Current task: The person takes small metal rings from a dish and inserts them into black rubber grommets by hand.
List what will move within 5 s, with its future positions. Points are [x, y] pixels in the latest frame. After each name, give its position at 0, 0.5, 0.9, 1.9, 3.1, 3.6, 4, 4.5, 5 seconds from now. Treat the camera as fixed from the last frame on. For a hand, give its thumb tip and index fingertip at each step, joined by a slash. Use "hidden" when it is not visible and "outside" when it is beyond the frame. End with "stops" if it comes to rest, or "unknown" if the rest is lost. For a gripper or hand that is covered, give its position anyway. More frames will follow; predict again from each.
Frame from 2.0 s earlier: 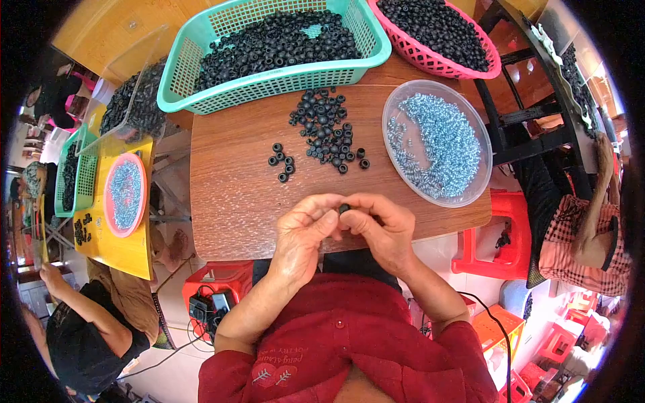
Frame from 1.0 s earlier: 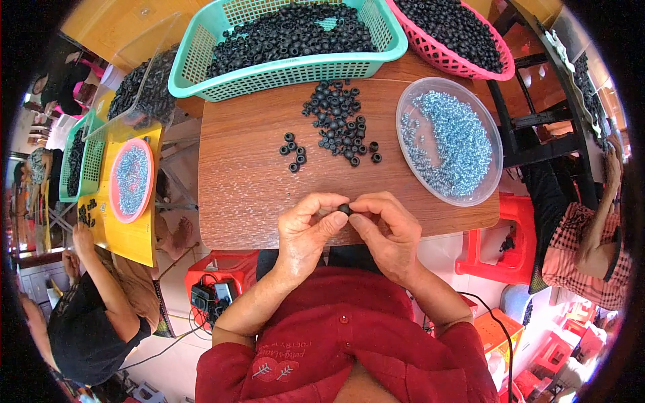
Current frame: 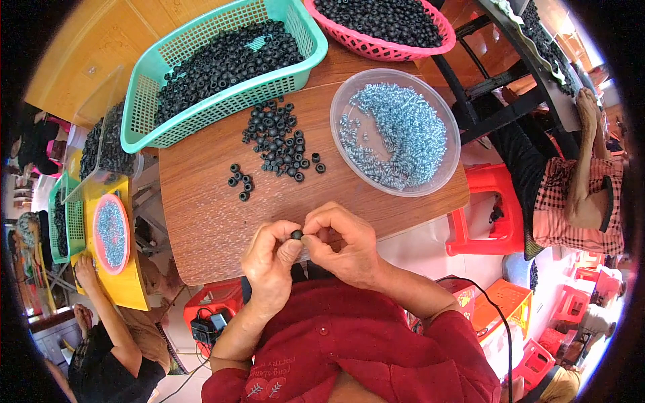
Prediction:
black rubber grommet: [296, 235] [290, 213] [295, 219] [300, 223] [295, 195] [279, 175] [280, 168] [275, 201] [287, 214]
small metal ring: hidden hidden hidden hidden [305, 199] [291, 200] [299, 197] [303, 194] [293, 214]
left hand: [300, 242]/[291, 231] [279, 214]/[290, 212] [285, 221]/[296, 220] [291, 225]/[301, 222] [299, 201]/[287, 192] [283, 181]/[270, 173] [282, 176]/[272, 167] [276, 207]/[276, 197] [284, 219]/[286, 206]
right hand: [309, 238]/[309, 232] [296, 249]/[294, 244] [390, 165]/[383, 158] [386, 151]/[384, 150] [307, 207]/[308, 200] [296, 206]/[295, 196] [306, 202]/[307, 193] [308, 201]/[307, 191] [300, 218]/[299, 210]

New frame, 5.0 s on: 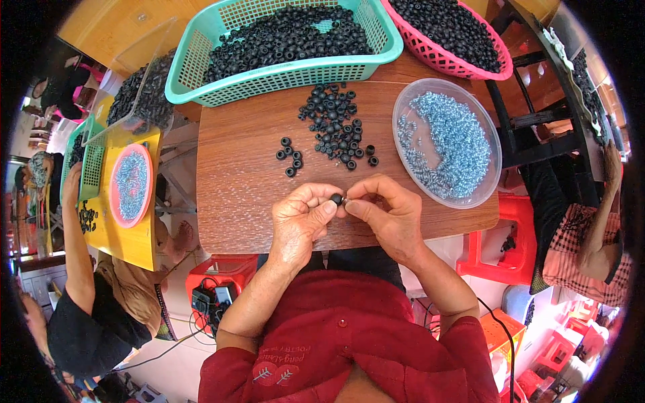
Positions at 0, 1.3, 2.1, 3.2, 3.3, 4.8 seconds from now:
black rubber grommet: [337, 199] [333, 202] [330, 194] [336, 185] [335, 185] [344, 236]
small black plug: hidden hidden hidden [336, 210] [336, 211] [353, 237]
left hand: [333, 204]/[336, 192] [326, 202]/[335, 200] [319, 194]/[330, 193] [324, 186]/[340, 186] [324, 186]/[341, 186] [334, 237]/[346, 227]
right hand: [350, 206]/[351, 198] [343, 220]/[346, 215] [225, 388]/[235, 372] [347, 259]/[346, 252] [353, 248]/[352, 240] [359, 246]/[360, 234]

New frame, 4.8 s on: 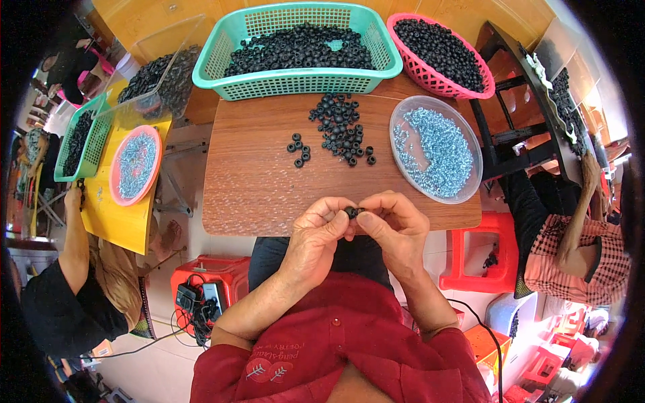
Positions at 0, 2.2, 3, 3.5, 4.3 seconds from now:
black rubber grommet: [350, 212] [346, 263] [423, 158] hidden hidden
left hand: [341, 212]/[351, 206] [344, 268]/[347, 258] [340, 191]/[339, 179] [352, 179]/[353, 164] [333, 181]/[340, 183]
right hand: [363, 220]/[364, 208] [351, 273]/[344, 253] [421, 164]/[422, 150] [459, 56]/[468, 46] [354, 194]/[351, 184]

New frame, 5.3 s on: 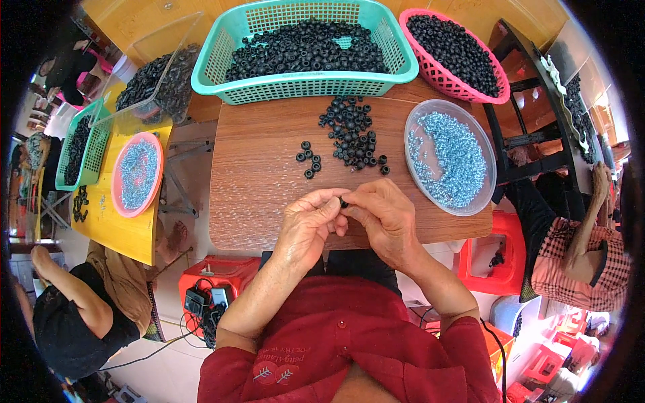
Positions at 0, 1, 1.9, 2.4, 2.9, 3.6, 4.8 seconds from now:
black rubber grommet: [343, 203] [336, 209] [336, 208] [340, 212] [347, 218] [338, 209] [335, 208]
small metal ring: hidden hidden [353, 191] [345, 213] hidden hidden hidden
left hand: [334, 200]/[344, 195] [330, 208]/[337, 206] [329, 207]/[336, 205] [336, 214]/[340, 207] [343, 221]/[347, 214] [333, 211]/[339, 205] [329, 210]/[335, 204]
right hand: [354, 212]/[349, 198] [358, 184]/[359, 178] [359, 196]/[362, 191] [351, 221]/[354, 213] [351, 224]/[358, 220] [357, 176]/[353, 172] [351, 187]/[355, 184]

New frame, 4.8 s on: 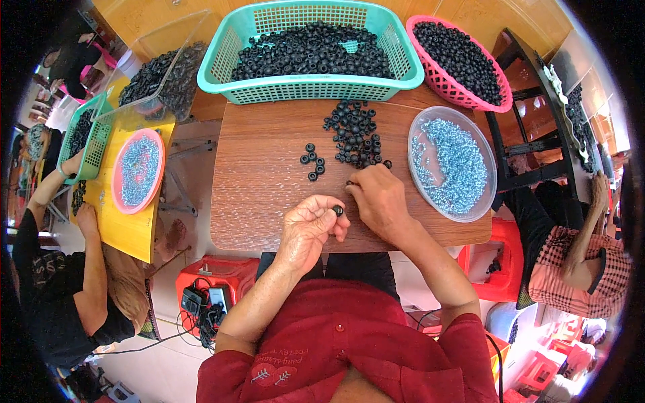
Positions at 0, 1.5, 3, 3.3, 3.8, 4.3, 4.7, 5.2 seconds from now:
black rubber grommet: [338, 211] [340, 212] [344, 218] [344, 222] [344, 217] [408, 191] [493, 89] hidden
small black plug: [349, 183] [346, 214] hidden hidden hidden hidden hidden hidden
left hand: [332, 212]/[338, 207] [334, 214]/[341, 207] [340, 222]/[343, 215] [342, 226]/[345, 218] [341, 221]/[339, 206] [369, 209]/[366, 190] [380, 193]/[393, 176] [363, 194]/[375, 179]
right hand: [354, 190]/[358, 188] [352, 221]/[353, 215] [350, 220]/[353, 215] [346, 223]/[345, 215] [346, 224]/[335, 204] [408, 198]/[400, 191] [489, 93]/[489, 88] [469, 120]/[469, 109]

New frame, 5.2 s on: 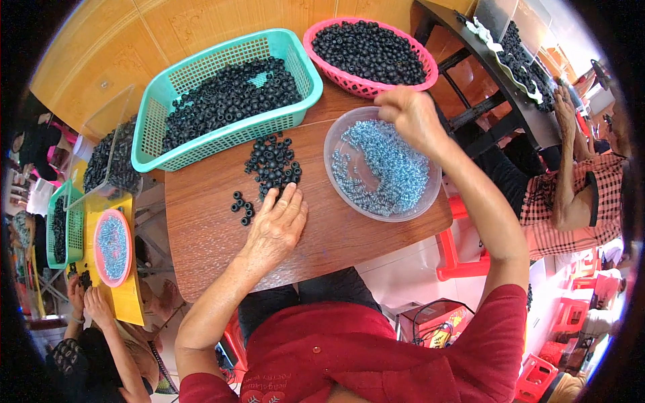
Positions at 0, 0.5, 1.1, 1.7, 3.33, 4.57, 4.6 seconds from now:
black rubber grommet: hidden hidden hidden hidden [270, 218] [281, 236] [280, 237]
small metal ring: hidden hidden hidden hidden [313, 221] [302, 238] [300, 239]
left hand: [297, 223]/[303, 206] [299, 243]/[302, 226] [296, 247]/[295, 231] [290, 252]/[290, 240] [278, 232]/[271, 230] [279, 240]/[285, 228] [277, 241]/[284, 228]
right hand: [386, 112]/[383, 101] [378, 166]/[370, 154] [374, 170]/[368, 165] [365, 163]/[366, 160] [317, 224]/[318, 220] [308, 241]/[309, 235] [307, 241]/[308, 235]

